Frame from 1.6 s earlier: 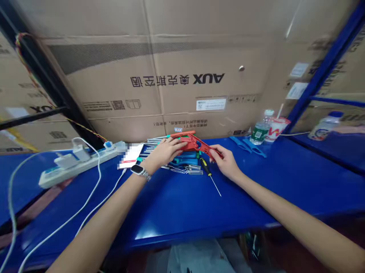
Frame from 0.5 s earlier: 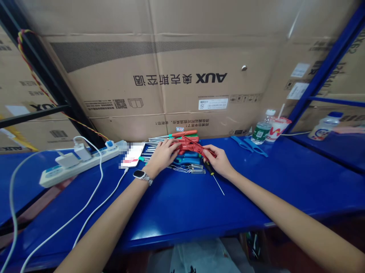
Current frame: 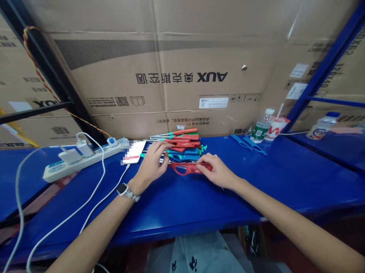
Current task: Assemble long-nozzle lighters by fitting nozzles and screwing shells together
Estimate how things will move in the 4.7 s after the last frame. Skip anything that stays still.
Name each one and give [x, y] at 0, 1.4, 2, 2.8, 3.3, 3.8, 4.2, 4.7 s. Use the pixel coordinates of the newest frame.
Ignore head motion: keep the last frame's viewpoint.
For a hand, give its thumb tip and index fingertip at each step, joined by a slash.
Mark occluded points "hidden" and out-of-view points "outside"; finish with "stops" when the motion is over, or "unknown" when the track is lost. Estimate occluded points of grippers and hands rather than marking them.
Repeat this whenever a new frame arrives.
red lighter shell half (inner side): [189, 168] [184, 180] stops
metal nozzle with wired gas tank: hidden [180, 160] [181, 157] [178, 159] [176, 173] [176, 176] [135, 187] [138, 185]
left hand: [167, 153]/[176, 147] [174, 160]/[174, 157] [172, 157]/[172, 154] [171, 157]/[172, 156] [168, 178]/[167, 179] [173, 180]/[175, 178] [182, 180]/[184, 180] [181, 181]/[187, 181]
right hand: [197, 165]/[198, 169] [195, 162]/[194, 161] [188, 166]/[189, 164] [184, 160]/[180, 161] [190, 176]/[187, 173] [186, 174]/[184, 175] stops

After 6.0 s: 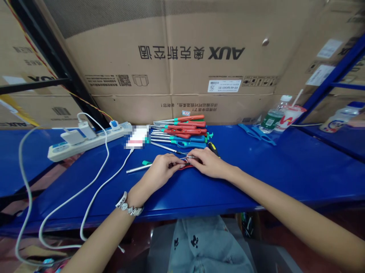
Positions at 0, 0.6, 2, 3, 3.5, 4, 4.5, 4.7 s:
metal nozzle with wired gas tank: [140, 168] [140, 168] [142, 168] [136, 173] [135, 173] stops
right hand: [187, 160]/[187, 162] [187, 162]/[186, 162] [189, 159]/[184, 159] [198, 160]/[194, 161] [193, 160]/[192, 162] [193, 164]/[191, 165] [193, 166]/[189, 167] [193, 167]/[189, 168]

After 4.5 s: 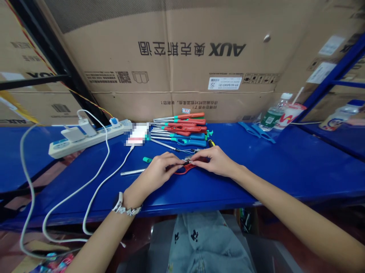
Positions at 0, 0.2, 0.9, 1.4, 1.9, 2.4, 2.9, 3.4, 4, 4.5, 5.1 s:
metal nozzle with wired gas tank: [134, 172] [134, 173] [134, 173] [134, 173] [135, 173] [134, 174] [140, 171] [142, 167] stops
left hand: [181, 166]/[186, 165] [181, 166]/[187, 166] [184, 170]/[186, 168] [184, 168]/[188, 167] [185, 169]/[188, 171] [183, 171]/[187, 174] [183, 170]/[184, 171] [184, 170]/[184, 171] [185, 170]/[186, 169] [190, 167]/[188, 159] [188, 169]/[187, 166]
right hand: [192, 163]/[189, 164] [192, 164]/[188, 165] [190, 165]/[185, 165] [195, 164]/[188, 161] [192, 164]/[187, 163] [192, 163]/[190, 166] [192, 159]/[189, 160] [192, 155]/[192, 154] [199, 166]/[190, 167] [201, 164]/[188, 164] [199, 167]/[188, 164]

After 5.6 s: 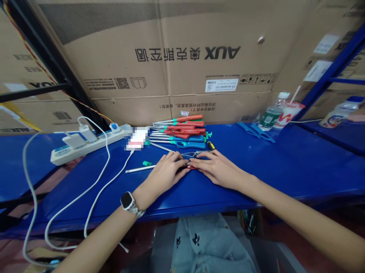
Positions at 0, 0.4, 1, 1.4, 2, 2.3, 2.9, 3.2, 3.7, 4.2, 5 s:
red lighter shell half (inner side): [191, 167] [191, 167] [195, 166] [193, 163] [189, 163] [183, 162] stops
metal nozzle with wired gas tank: [141, 168] [141, 168] [144, 168] [145, 167] [141, 167] [142, 167] [139, 174] [139, 174] [138, 175] [136, 177] [135, 176]
left hand: [189, 169]/[190, 163] [189, 170]/[191, 163] [190, 169]/[191, 168] [190, 170]/[190, 155] [187, 170]/[185, 159] [187, 169]/[186, 160] [186, 169]/[182, 162] [182, 162]/[183, 161] [180, 161]/[181, 163] [180, 163]/[182, 166] [171, 169]/[182, 167]
right hand: [199, 169]/[189, 166] [200, 169]/[189, 166] [203, 171]/[194, 165] [206, 166]/[199, 160] [205, 162]/[201, 161] [189, 160]/[185, 157] [187, 159]/[188, 163] [187, 160]/[187, 162] [187, 161]/[186, 163] [188, 161]/[186, 164] [189, 166]/[185, 163]

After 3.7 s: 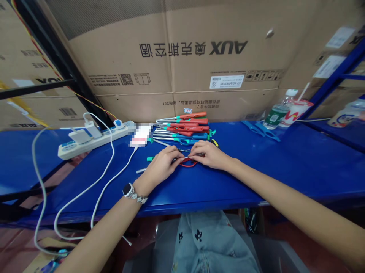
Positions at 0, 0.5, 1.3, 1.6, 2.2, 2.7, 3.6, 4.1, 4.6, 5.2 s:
metal nozzle with wired gas tank: [141, 171] [140, 173] [140, 172] [141, 170] [144, 168] [143, 168] [140, 170] [169, 163] [170, 163] [171, 161]
left hand: [183, 158]/[184, 160] [183, 160]/[185, 163] [174, 166]/[185, 164] [187, 169]/[186, 163] [188, 169]/[187, 163] [188, 169]/[187, 162] [178, 168]/[182, 159] [171, 162]/[176, 164] [169, 164]/[174, 167] [170, 152]/[177, 151]
right hand: [190, 158]/[189, 160] [191, 158]/[189, 161] [192, 163]/[188, 160] [192, 165]/[188, 160] [194, 163]/[188, 158] [193, 165]/[195, 164] [194, 166]/[193, 164] [194, 166]/[193, 166] [195, 164]/[192, 165] [200, 156]/[197, 160]

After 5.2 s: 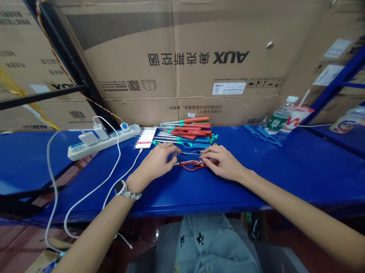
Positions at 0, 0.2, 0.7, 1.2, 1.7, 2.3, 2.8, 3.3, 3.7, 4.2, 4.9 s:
red lighter shell cover: [193, 132] [193, 132] [193, 132] [193, 132] [193, 132] [192, 131] [202, 156] [207, 147] [209, 146] [217, 148] [217, 148]
left hand: [175, 154]/[181, 154] [188, 145]/[193, 145] [200, 147]/[205, 149] [202, 146]/[207, 147] [174, 151]/[177, 149] [182, 136]/[184, 133] [191, 158]/[192, 153] [182, 153]/[183, 145] [180, 143]/[183, 145] [153, 143]/[156, 143] [160, 162]/[159, 162]
right hand: [203, 159]/[201, 163] [207, 152]/[204, 156] [220, 144]/[216, 147] [227, 146]/[222, 147] [206, 151]/[202, 152] [201, 134]/[197, 133] [206, 162]/[201, 154] [212, 151]/[208, 146] [213, 150]/[212, 145] [179, 149]/[178, 151] [180, 148]/[180, 151]

